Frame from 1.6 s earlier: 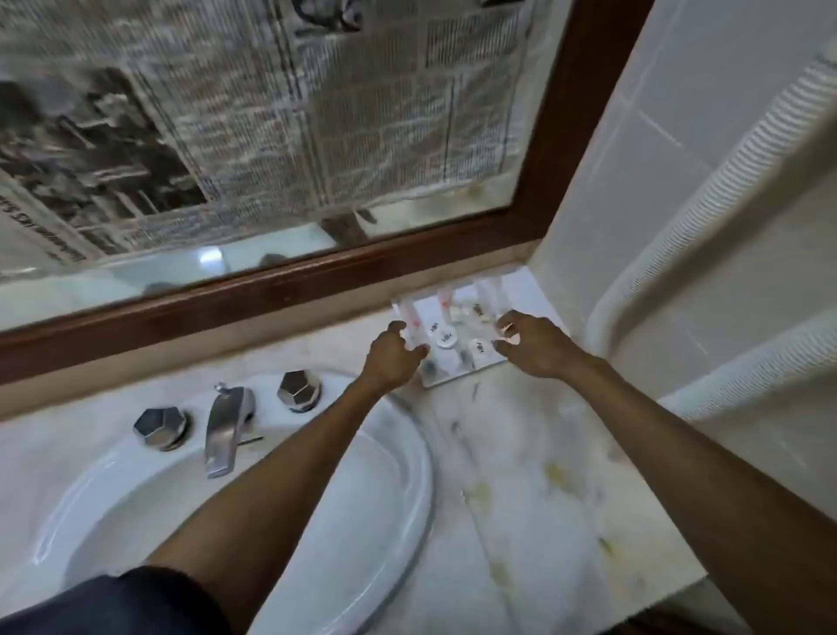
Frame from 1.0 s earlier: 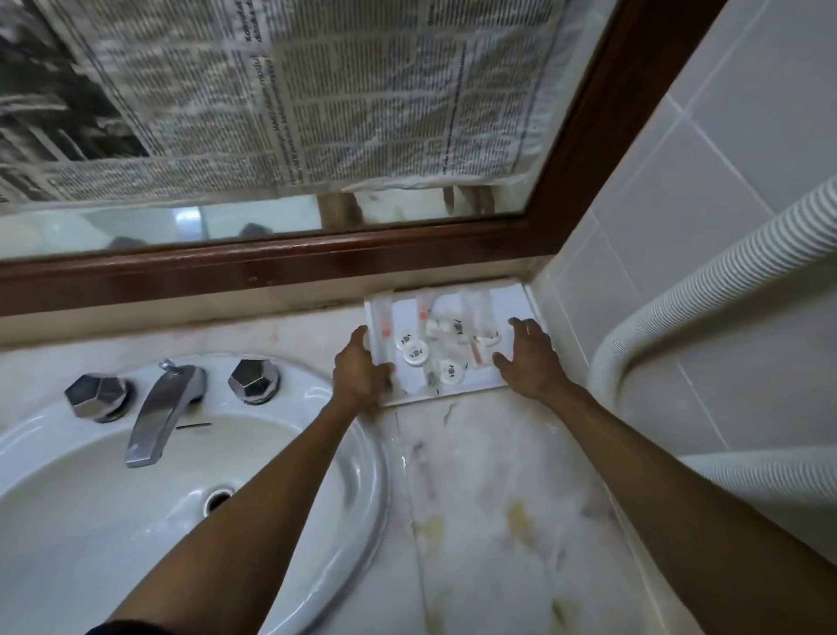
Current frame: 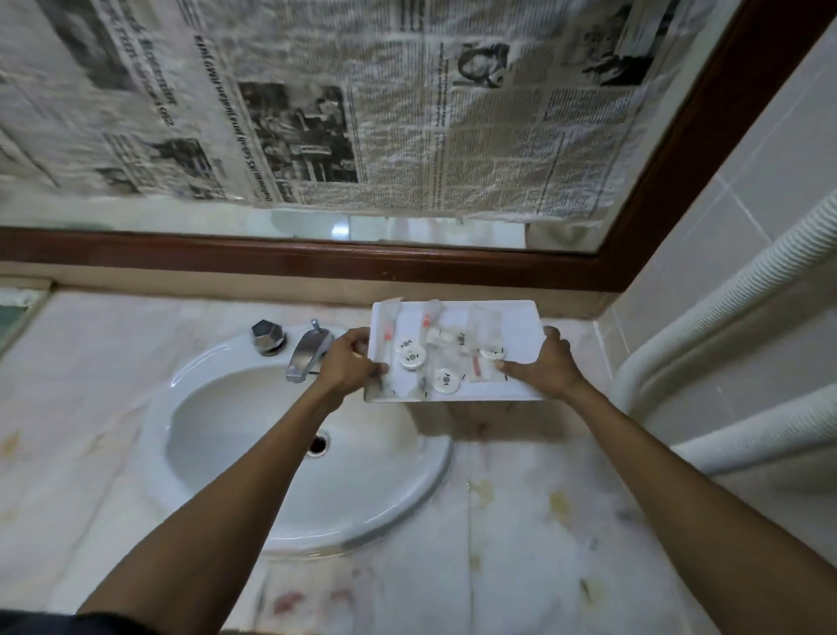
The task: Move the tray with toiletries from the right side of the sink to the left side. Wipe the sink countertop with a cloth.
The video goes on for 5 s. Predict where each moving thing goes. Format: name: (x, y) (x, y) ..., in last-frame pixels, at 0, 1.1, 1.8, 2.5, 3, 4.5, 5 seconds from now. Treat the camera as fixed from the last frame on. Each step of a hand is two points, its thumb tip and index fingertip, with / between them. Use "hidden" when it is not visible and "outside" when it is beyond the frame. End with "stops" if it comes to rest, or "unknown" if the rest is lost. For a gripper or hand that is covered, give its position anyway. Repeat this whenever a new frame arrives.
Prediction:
white tray with toiletries: (456, 350) outside outside outside outside outside outside
green cloth: (8, 319) (8, 319) (8, 319) (8, 319) (8, 319) (2, 339) outside
left hand: (385, 374)/(373, 340) outside outside outside outside outside outside
right hand: (497, 366)/(545, 334) (10, 455)/(68, 379) outside outside outside (48, 334)/(75, 322) (83, 333)/(108, 320)

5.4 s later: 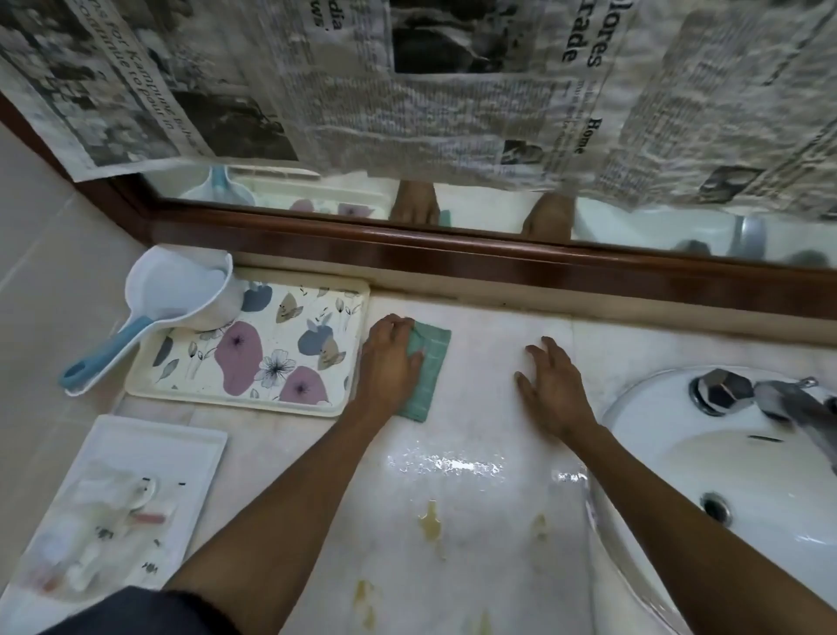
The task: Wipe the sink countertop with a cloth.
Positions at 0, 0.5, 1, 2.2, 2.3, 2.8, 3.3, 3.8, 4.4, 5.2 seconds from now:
green cloth: (416, 369) (424, 336) (447, 337) (525, 467) (516, 478) (535, 543) (526, 550) outside (432, 469) (365, 535)
left hand: (420, 352)/(408, 325) (457, 334)/(438, 305) (465, 349)/(466, 321) (551, 504)/(568, 469) (534, 519)/(557, 485) (569, 595)/(583, 547) (563, 596)/(568, 542) outside (449, 486)/(452, 443) (384, 571)/(379, 516)
right hand: (522, 376)/(533, 355) (593, 373)/(596, 359) (600, 373)/(598, 360) (624, 424)/(617, 406) (623, 442)/(616, 420) (622, 507)/(623, 475) (633, 572)/(635, 535) (624, 580)/(632, 536) (558, 550)/(556, 515) (513, 534)/(525, 499)

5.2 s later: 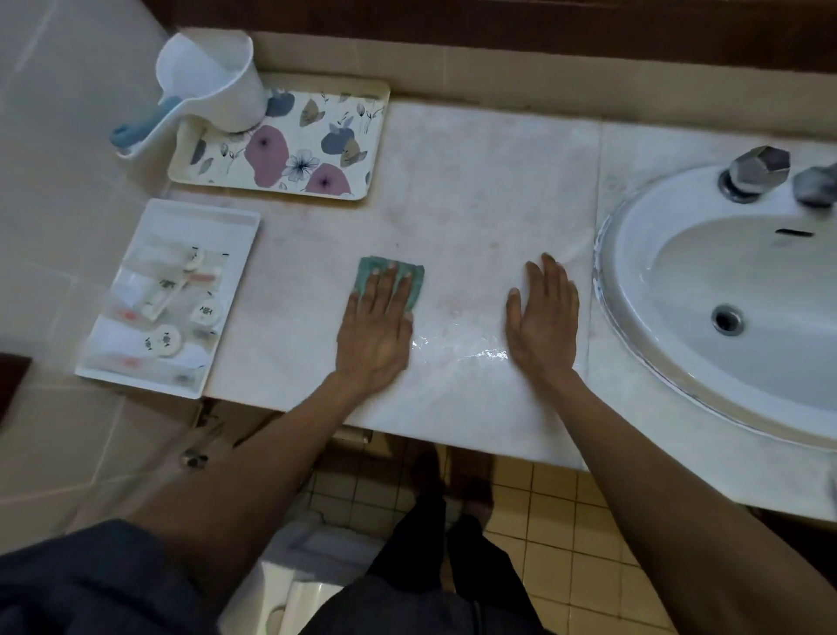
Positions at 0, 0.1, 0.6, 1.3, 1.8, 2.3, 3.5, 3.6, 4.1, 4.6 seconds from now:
green cloth: (386, 293) (408, 332) (340, 299) (309, 320) (423, 348) (492, 300) (593, 365) (602, 381) outside outside
left hand: (402, 316)/(398, 277) (431, 357)/(425, 314) (355, 317)/(355, 279) (327, 336)/(324, 300) (443, 376)/(445, 336) (525, 312)/(510, 276) (610, 392)/(611, 349) (636, 394)/(618, 351) outside outside
right hand: (520, 291)/(535, 268) (521, 292)/(535, 269) (522, 294)/(536, 270) (519, 298)/(536, 270) (523, 303)/(536, 273) (640, 326)/(648, 294) (794, 396)/(793, 425) (809, 405)/(797, 427) outside outside

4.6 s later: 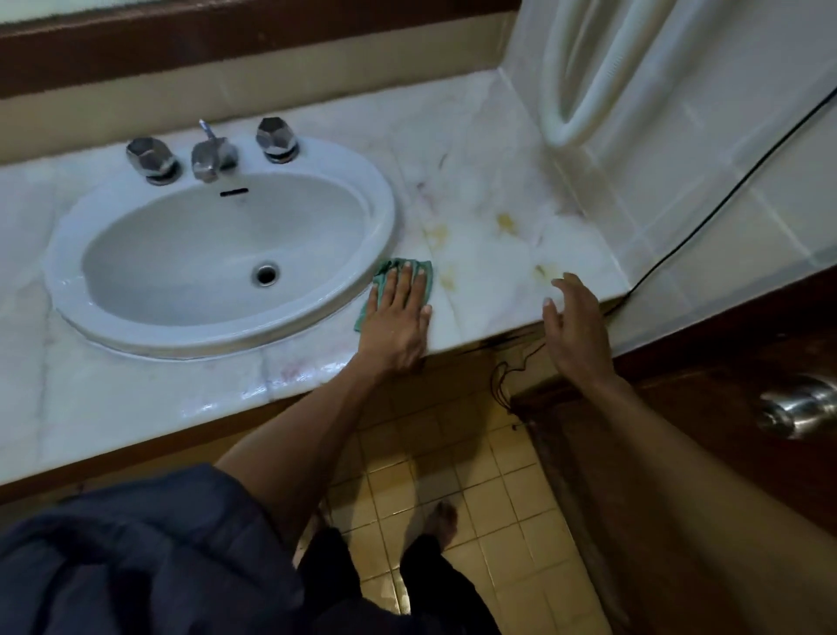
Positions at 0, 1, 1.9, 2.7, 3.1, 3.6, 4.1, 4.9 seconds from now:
green cloth: (396, 291) (494, 253) (583, 262) (519, 213) (446, 231) (479, 230) (426, 149) (392, 103)
left hand: (425, 305)/(417, 269) (511, 279)/(517, 249) (593, 290)/(609, 271) (541, 234)/(542, 206) (458, 251)/(463, 223) (494, 255)/(500, 225) (449, 159)/(444, 135) (418, 104)/(408, 85)
right hand: (549, 301)/(555, 286) (591, 302)/(607, 284) (628, 299)/(627, 291) (588, 263)/(593, 257) (560, 242)/(570, 232) (561, 252)/(569, 232) (512, 222)/(522, 202) (473, 143)/(489, 131)

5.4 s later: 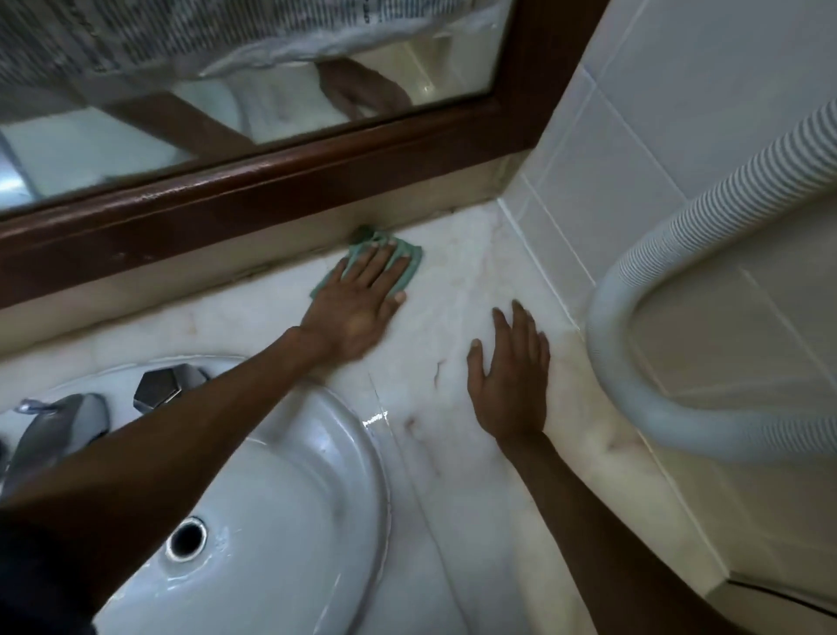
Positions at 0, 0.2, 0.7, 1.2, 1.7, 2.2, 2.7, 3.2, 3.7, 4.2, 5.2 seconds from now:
green cloth: (371, 270) (410, 246) (485, 261) (505, 281) (450, 286) (426, 316) (446, 500) outside outside outside outside
left hand: (397, 294)/(400, 256) (445, 260)/(440, 224) (504, 292)/(519, 261) (523, 310)/(540, 278) (467, 321)/(482, 285) (457, 343)/(457, 301) (485, 540)/(479, 478) outside outside outside outside
right hand: (482, 344)/(500, 315) (483, 343)/(503, 314) (499, 353)/(516, 325) (516, 364)/(536, 341) (517, 365)/(534, 340) (519, 374)/(532, 345) (542, 476)/(548, 437) (449, 602)/(446, 546) outside outside outside

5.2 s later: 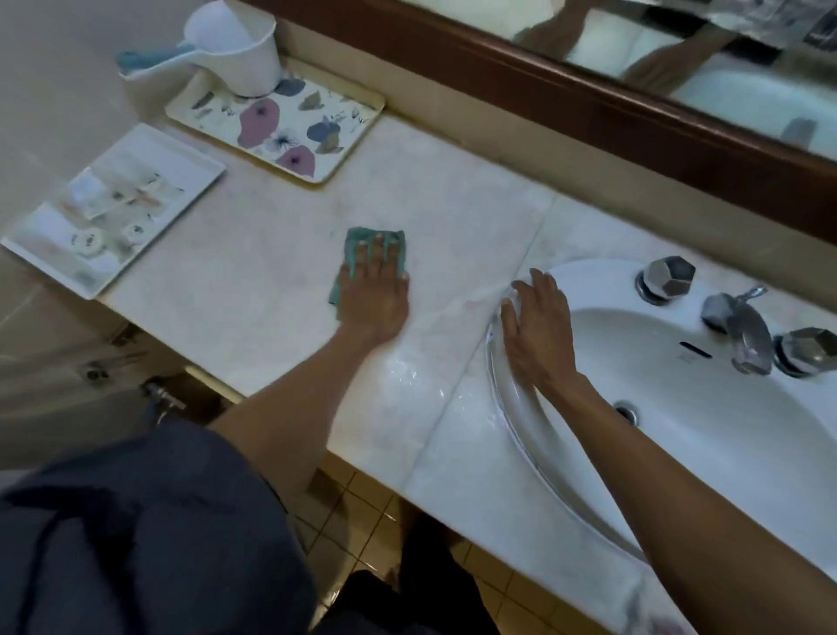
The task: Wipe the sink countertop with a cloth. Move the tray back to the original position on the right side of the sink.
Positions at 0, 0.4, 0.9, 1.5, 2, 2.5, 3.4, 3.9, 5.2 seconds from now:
white tray with toiletries: (115, 208) (115, 208) (115, 208) (115, 208) (118, 212) (149, 216) (578, 299) outside outside
green cloth: (370, 267) (351, 262) (389, 178) (388, 188) (388, 188) (388, 188) (388, 188) (388, 188) hidden
left hand: (398, 276)/(388, 245) (363, 286)/(374, 256) (406, 196)/(408, 168) (177, 151)/(178, 137) (66, 242)/outside (103, 246)/(45, 246) (504, 324)/(464, 269) outside/(829, 381) outside
right hand: (512, 302)/(518, 286) (455, 250)/(471, 236) (449, 235)/(468, 221) (262, 140)/(269, 139) (164, 170)/(190, 139) (177, 192)/(223, 146) (643, 349)/(763, 315) outside outside

